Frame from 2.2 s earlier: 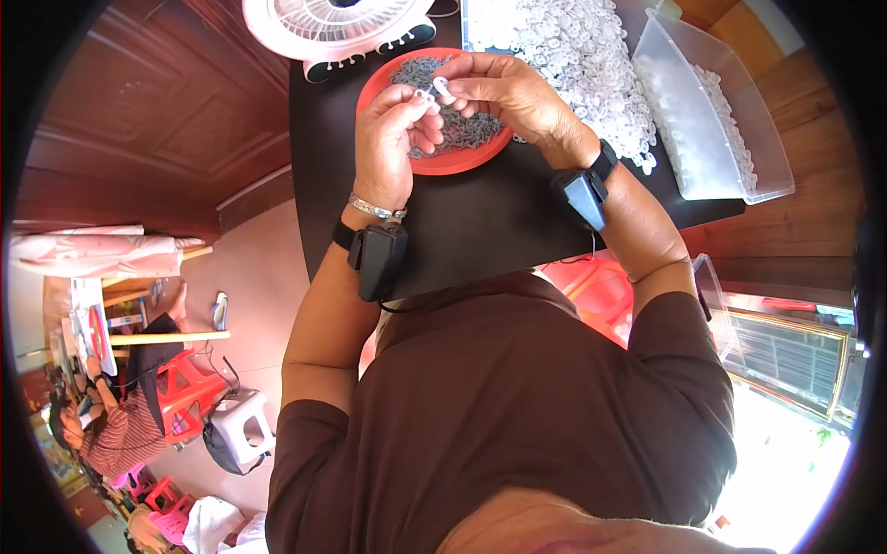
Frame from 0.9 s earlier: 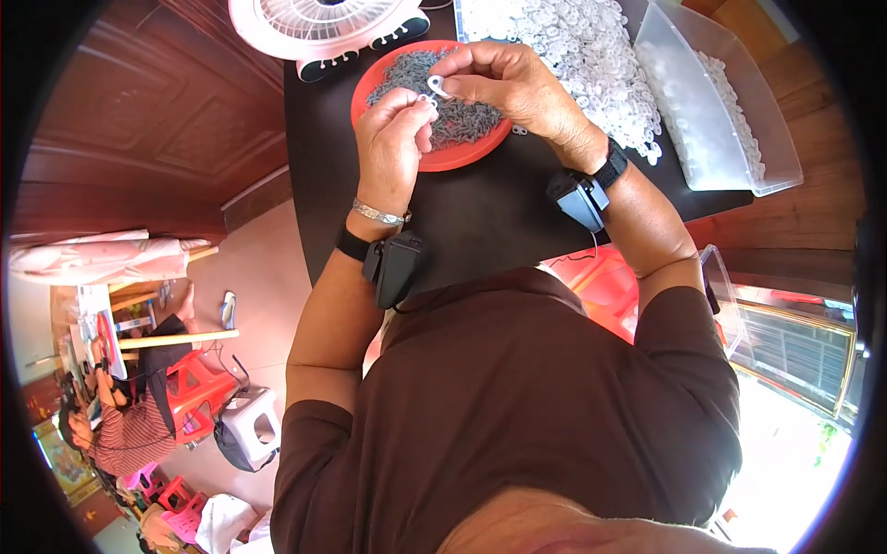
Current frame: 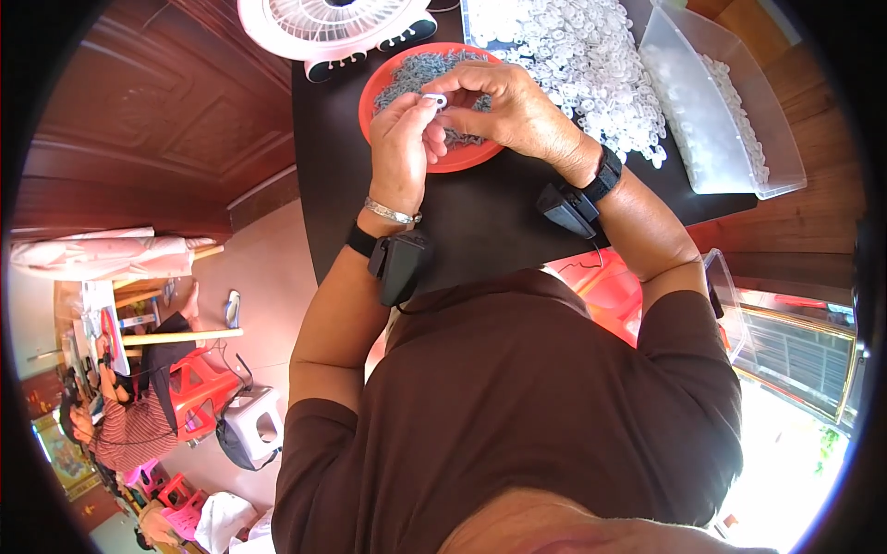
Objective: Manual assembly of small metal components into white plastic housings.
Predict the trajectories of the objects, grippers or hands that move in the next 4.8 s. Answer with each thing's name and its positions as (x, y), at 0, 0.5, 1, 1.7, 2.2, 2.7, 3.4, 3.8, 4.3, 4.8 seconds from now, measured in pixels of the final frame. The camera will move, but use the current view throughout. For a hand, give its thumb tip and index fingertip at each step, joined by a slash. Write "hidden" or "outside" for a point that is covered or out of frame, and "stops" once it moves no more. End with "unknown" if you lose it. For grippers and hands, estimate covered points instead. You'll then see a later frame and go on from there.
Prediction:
small white plastic insert: hidden hidden hidden (550, 129) (544, 130) (468, 95) (413, 98) (411, 100) (431, 104) (444, 103)
left hand: (425, 100)/(441, 107) (422, 100)/(439, 107) (424, 105)/(442, 116) (417, 94)/(437, 104) (415, 96)/(435, 103) (435, 98)/(455, 108) (397, 87)/(415, 99) (398, 89)/(411, 102) (420, 92)/(431, 108) (438, 99)/(448, 114)
right hand: (444, 124)/(430, 93) (435, 130)/(426, 94) (437, 130)/(431, 103) outside (547, 128)/(543, 115) (473, 92)/(474, 83) (440, 141)/(427, 125) (437, 110)/(445, 103) (438, 69)/(457, 91) (433, 78)/(445, 96)

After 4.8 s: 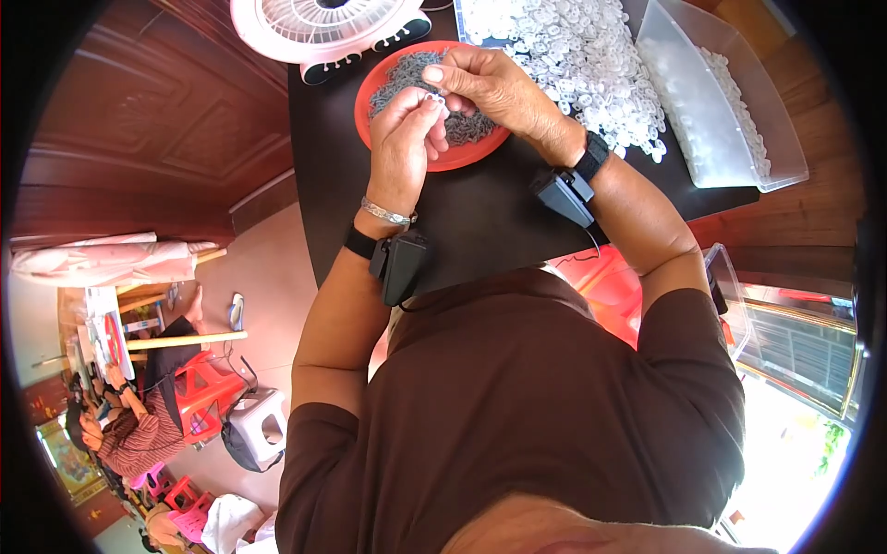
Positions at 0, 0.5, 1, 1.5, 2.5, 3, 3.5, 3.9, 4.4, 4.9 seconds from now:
small white plastic insert: (437, 101) (437, 100) (429, 96) (422, 93) (432, 98) (410, 89) (430, 97) (418, 93) (413, 93) (428, 100)
white oval plastic housing: hidden hidden hidden hidden (462, 65) (425, 87) (434, 80) (424, 94) (425, 94) (433, 82)
left hand: (433, 97)/(443, 112) (431, 100)/(448, 112) (430, 103)/(446, 103) (412, 91)/(426, 106) (427, 95)/(440, 108) (402, 91)/(421, 98) (420, 100)/(431, 117) (409, 96)/(426, 111) (405, 95)/(422, 105) (421, 102)/(429, 119)
right hand: (427, 76)/(440, 95) (424, 77)/(441, 96) (419, 91)/(443, 104) (510, 32)/(512, 29) (471, 59)/(455, 51) (439, 86)/(428, 79) (445, 73)/(434, 69) (438, 102)/(415, 85) (436, 88)/(427, 86) (441, 75)/(431, 72)

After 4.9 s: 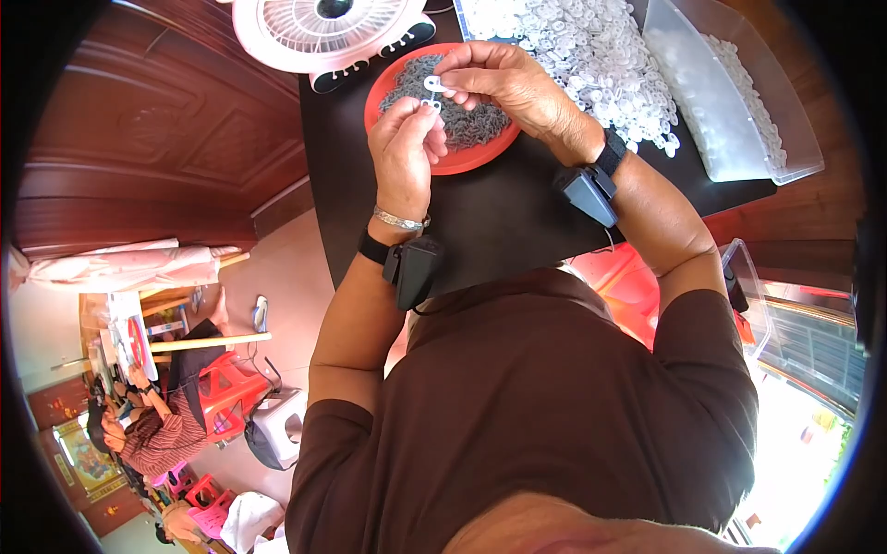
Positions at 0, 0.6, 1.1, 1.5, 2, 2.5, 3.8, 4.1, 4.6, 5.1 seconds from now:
white oval plastic housing: (438, 86) (434, 84) (434, 86) (434, 88) (429, 95) (428, 100) (434, 108) (432, 110) hidden hidden

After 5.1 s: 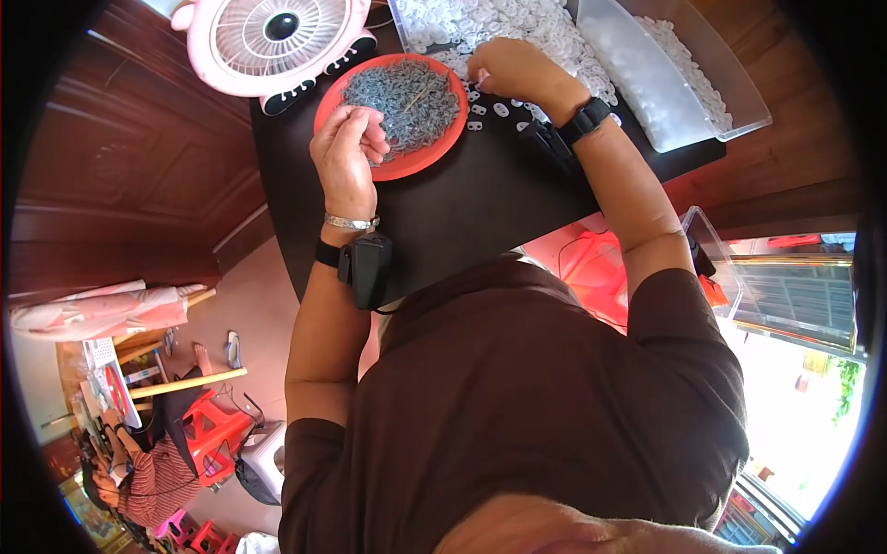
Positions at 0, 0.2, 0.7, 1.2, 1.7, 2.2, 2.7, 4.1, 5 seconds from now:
small white plastic insert: hidden hidden (464, 55) (408, 79) (404, 95) (383, 89) (367, 82) (405, 96) (404, 101)
left hand: (357, 113)/(376, 118) (359, 112)/(378, 118) (369, 111)/(386, 119) (393, 74)/(422, 91) (395, 92)/(406, 102) (376, 88)/(391, 97) (361, 83)/(373, 88) (402, 97)/(410, 106) (397, 101)/(398, 106)
right hand: (484, 76)/(477, 74) (485, 73)/(485, 72) (469, 55)/(471, 51) (415, 73)/(409, 71) (413, 103)/(409, 89) (421, 114)/(415, 92) (415, 122)/(419, 112) (424, 85)/(422, 87) (427, 95)/(420, 91)

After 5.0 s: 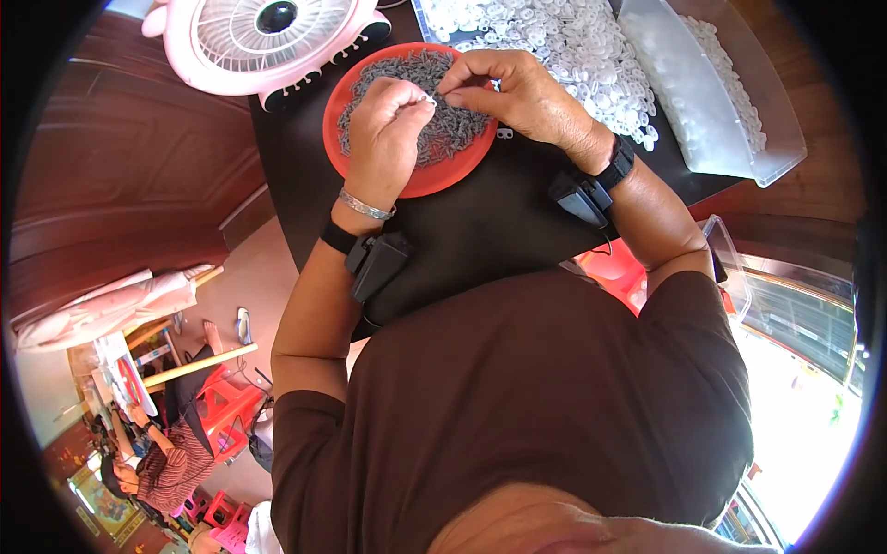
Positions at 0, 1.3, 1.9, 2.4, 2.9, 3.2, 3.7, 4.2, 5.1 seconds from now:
small white plastic insert: (428, 101) hidden (442, 110) (409, 90) (411, 90) (412, 87) (430, 99) (447, 108) (449, 109)
small gray metal spring: (438, 96) hidden (444, 104) (413, 81) (416, 82) (417, 81) (434, 90) (453, 101) (454, 103)
white oval plastic housing: hidden hidden hidden (533, 115) (533, 115) (519, 102) (489, 76) (469, 92) (464, 94)

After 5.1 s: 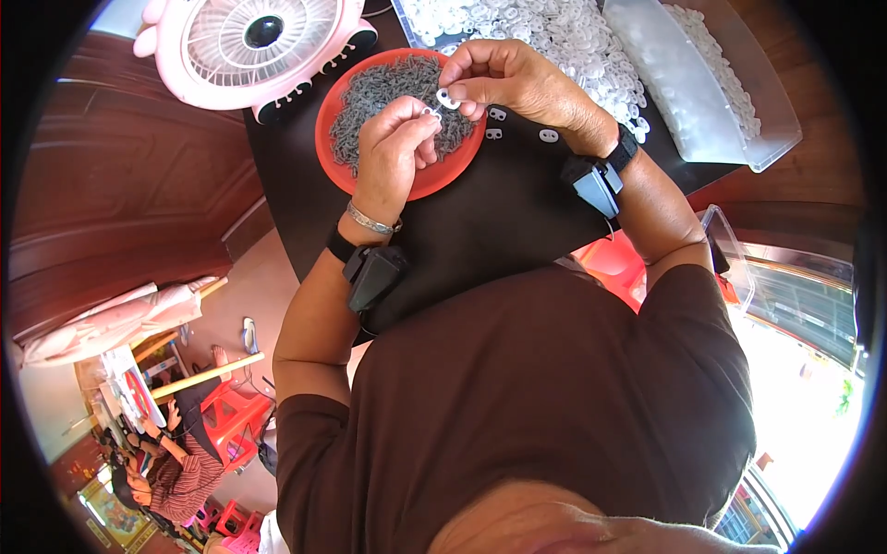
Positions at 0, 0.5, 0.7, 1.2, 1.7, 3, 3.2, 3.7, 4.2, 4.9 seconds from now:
white oval plastic housing: (448, 98) (447, 101) (445, 110) (441, 125) (430, 112) (432, 111) (424, 110) (428, 117) hidden hidden
right hand: (454, 92)/(443, 89) (453, 97)/(443, 92) (450, 103)/(442, 99) (443, 112)/(434, 107) (432, 135)/(424, 101) (427, 135)/(416, 105) (427, 131)/(416, 96) (433, 136)/(427, 116) unknown

